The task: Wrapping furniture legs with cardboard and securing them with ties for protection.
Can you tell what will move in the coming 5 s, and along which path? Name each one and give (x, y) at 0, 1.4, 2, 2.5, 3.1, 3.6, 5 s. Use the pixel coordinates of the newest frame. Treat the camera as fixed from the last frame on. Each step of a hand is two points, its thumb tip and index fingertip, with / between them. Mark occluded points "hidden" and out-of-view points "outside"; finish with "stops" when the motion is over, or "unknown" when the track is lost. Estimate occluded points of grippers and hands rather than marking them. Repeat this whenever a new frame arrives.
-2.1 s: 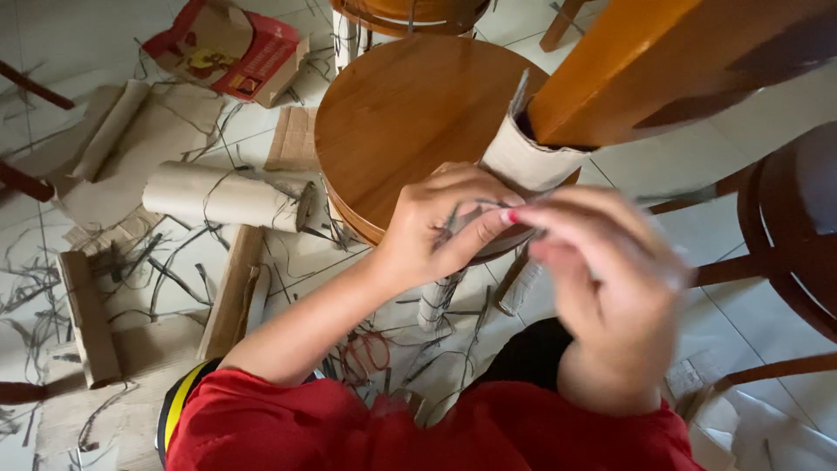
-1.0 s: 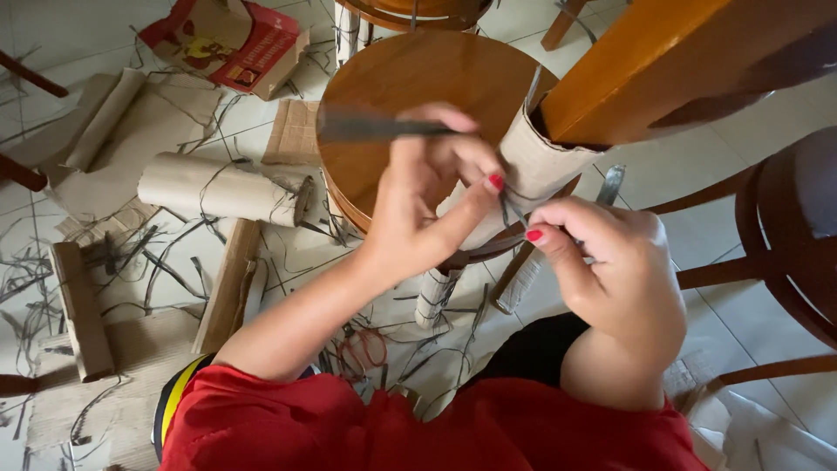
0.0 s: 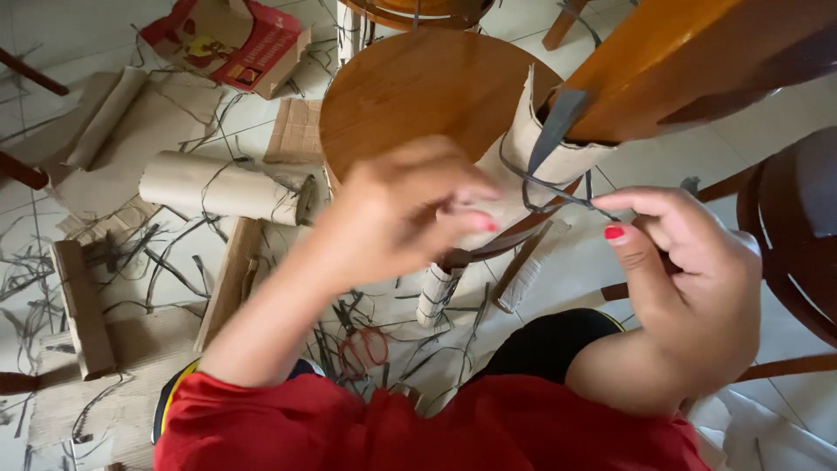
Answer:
gray plastic raffia tie: (552, 187) (560, 199) (552, 169) (544, 175) (536, 171) (533, 174) (533, 213)
left hand: (490, 212)/(495, 201) (389, 131)/(398, 178) (374, 98)/(385, 139) (445, 185)/(466, 134) (485, 281)/(500, 266) (517, 201)/(481, 205) (532, 203)/(542, 206)
right hand: (612, 235)/(605, 205) (729, 209)/(698, 235) (676, 155)/(671, 182) (601, 182)/(602, 196) (593, 177)/(598, 188) (590, 184)/(602, 203) (582, 319)/(620, 317)

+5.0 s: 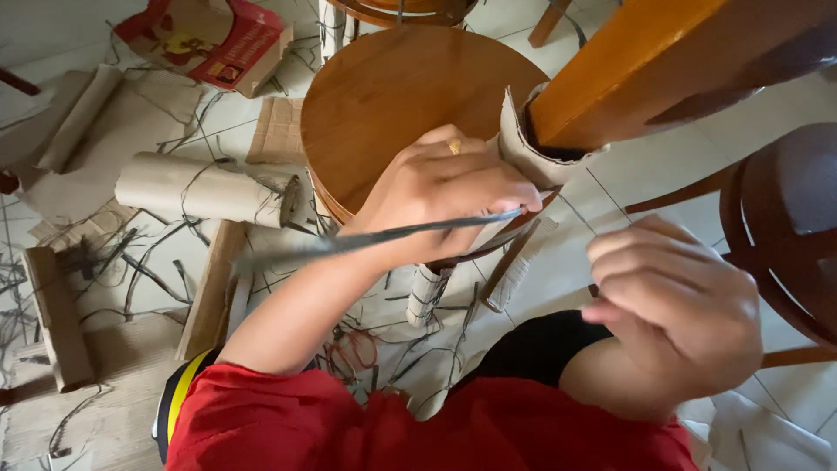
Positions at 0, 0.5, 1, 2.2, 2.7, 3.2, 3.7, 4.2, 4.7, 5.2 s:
gray plastic raffia tie: (517, 212) (496, 162) (526, 157) (523, 207) (526, 176) (523, 173) (524, 175) (528, 175) (522, 168) (528, 173)
left hand: (515, 202)/(525, 205) (472, 131)/(460, 119) (484, 138)/(499, 115) (513, 189)/(532, 176) (508, 184)/(515, 172) (504, 184)/(509, 175) (509, 188)/(512, 176) (512, 189)/(516, 181) (501, 186)/(480, 161) (509, 190)/(487, 154)
right hand: (565, 317)/(602, 315) (487, 324)/(513, 316) (643, 177)/(643, 199) (480, 264)/(496, 254) (525, 194)/(541, 176) (526, 197)/(532, 176) (515, 197)/(533, 178) (537, 194)/(541, 185) (525, 176)/(535, 166) (534, 178)/(526, 186)

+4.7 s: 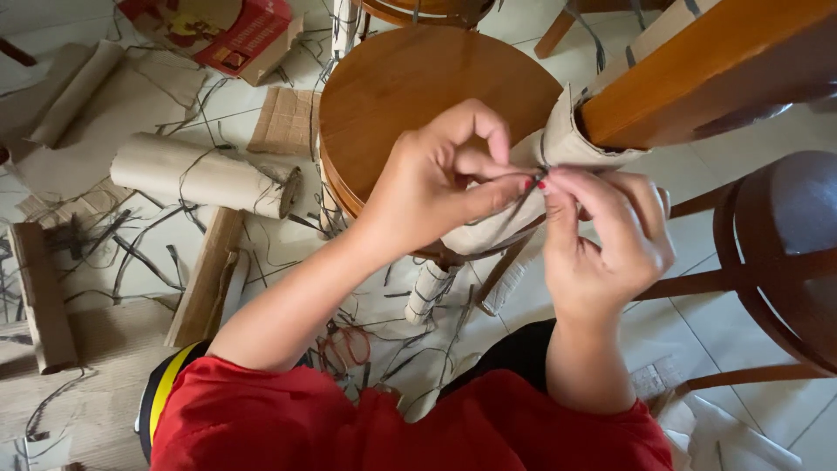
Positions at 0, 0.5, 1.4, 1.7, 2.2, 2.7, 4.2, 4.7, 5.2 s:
gray plastic raffia tie: (541, 173) (545, 178) (544, 181) (553, 179) (560, 186) (540, 178) (544, 177) (565, 175) (547, 158)
left hand: (519, 189)/(501, 162) (524, 194)/(506, 156) (530, 184)/(524, 124) (531, 186)/(533, 158) (534, 200)/(546, 182) (508, 164)/(500, 161) (489, 129)/(501, 98) (492, 114)/(474, 130) (488, 142)/(490, 125)
right hand: (541, 181)/(554, 171) (549, 184)/(542, 191) (550, 185)/(553, 181) (570, 180)/(567, 184) (567, 179)/(560, 194) (545, 247)/(547, 250) (554, 273)/(559, 284) (588, 242)/(595, 253) (605, 241)/(609, 250)

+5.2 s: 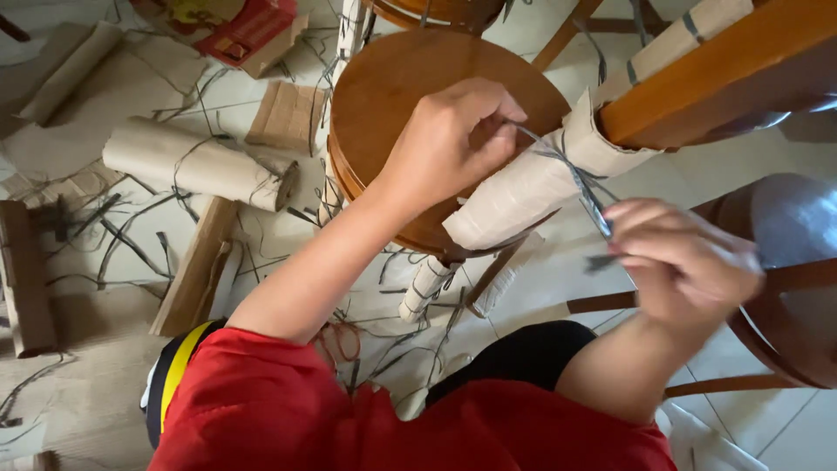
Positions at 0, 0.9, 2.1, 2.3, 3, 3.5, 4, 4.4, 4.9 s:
gray plastic raffia tie: (562, 156) (594, 199) stops
gray plastic raffia tie: hidden hidden hidden hidden hidden (405, 244) (470, 248) (500, 257) (496, 281)
left hand: (507, 137)/(511, 119) (356, 205)/(364, 192) (355, 258)/(314, 267) (317, 262)/(305, 272) (358, 261)/(357, 257) (392, 243)/(388, 264) (366, 279)/(342, 283) (341, 384)/(323, 370) (489, 186)/(502, 169)
right hand: (615, 240)/(620, 248) (579, 394)/(559, 343) (356, 301)/(359, 301) (364, 317)/(365, 319) (343, 278)/(340, 281) (420, 247)/(420, 242) (626, 254)/(621, 259) (615, 209)/(618, 202) (615, 168)/(626, 182)

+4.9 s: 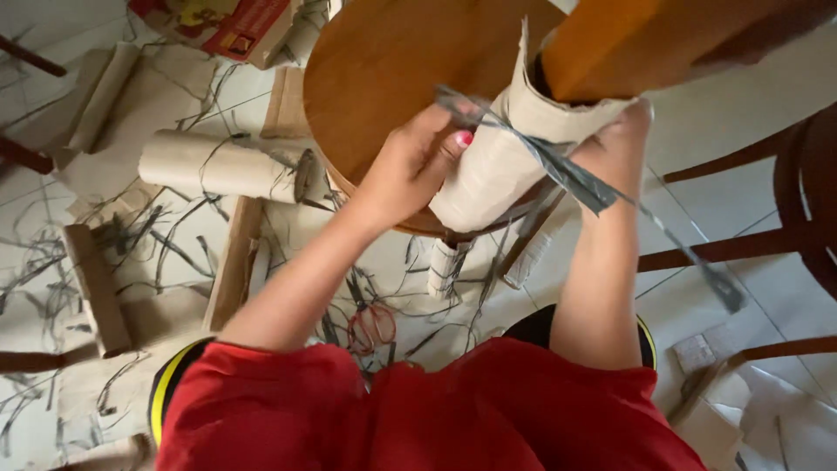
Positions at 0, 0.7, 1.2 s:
gray plastic raffia tie: (504, 242) (456, 136) (454, 130)
left hand: (462, 144)/(474, 123) (477, 202)/(476, 169) (469, 177)/(465, 169)
right hand: (625, 98)/(638, 112) (515, 224)/(528, 178) (490, 231)/(500, 177)

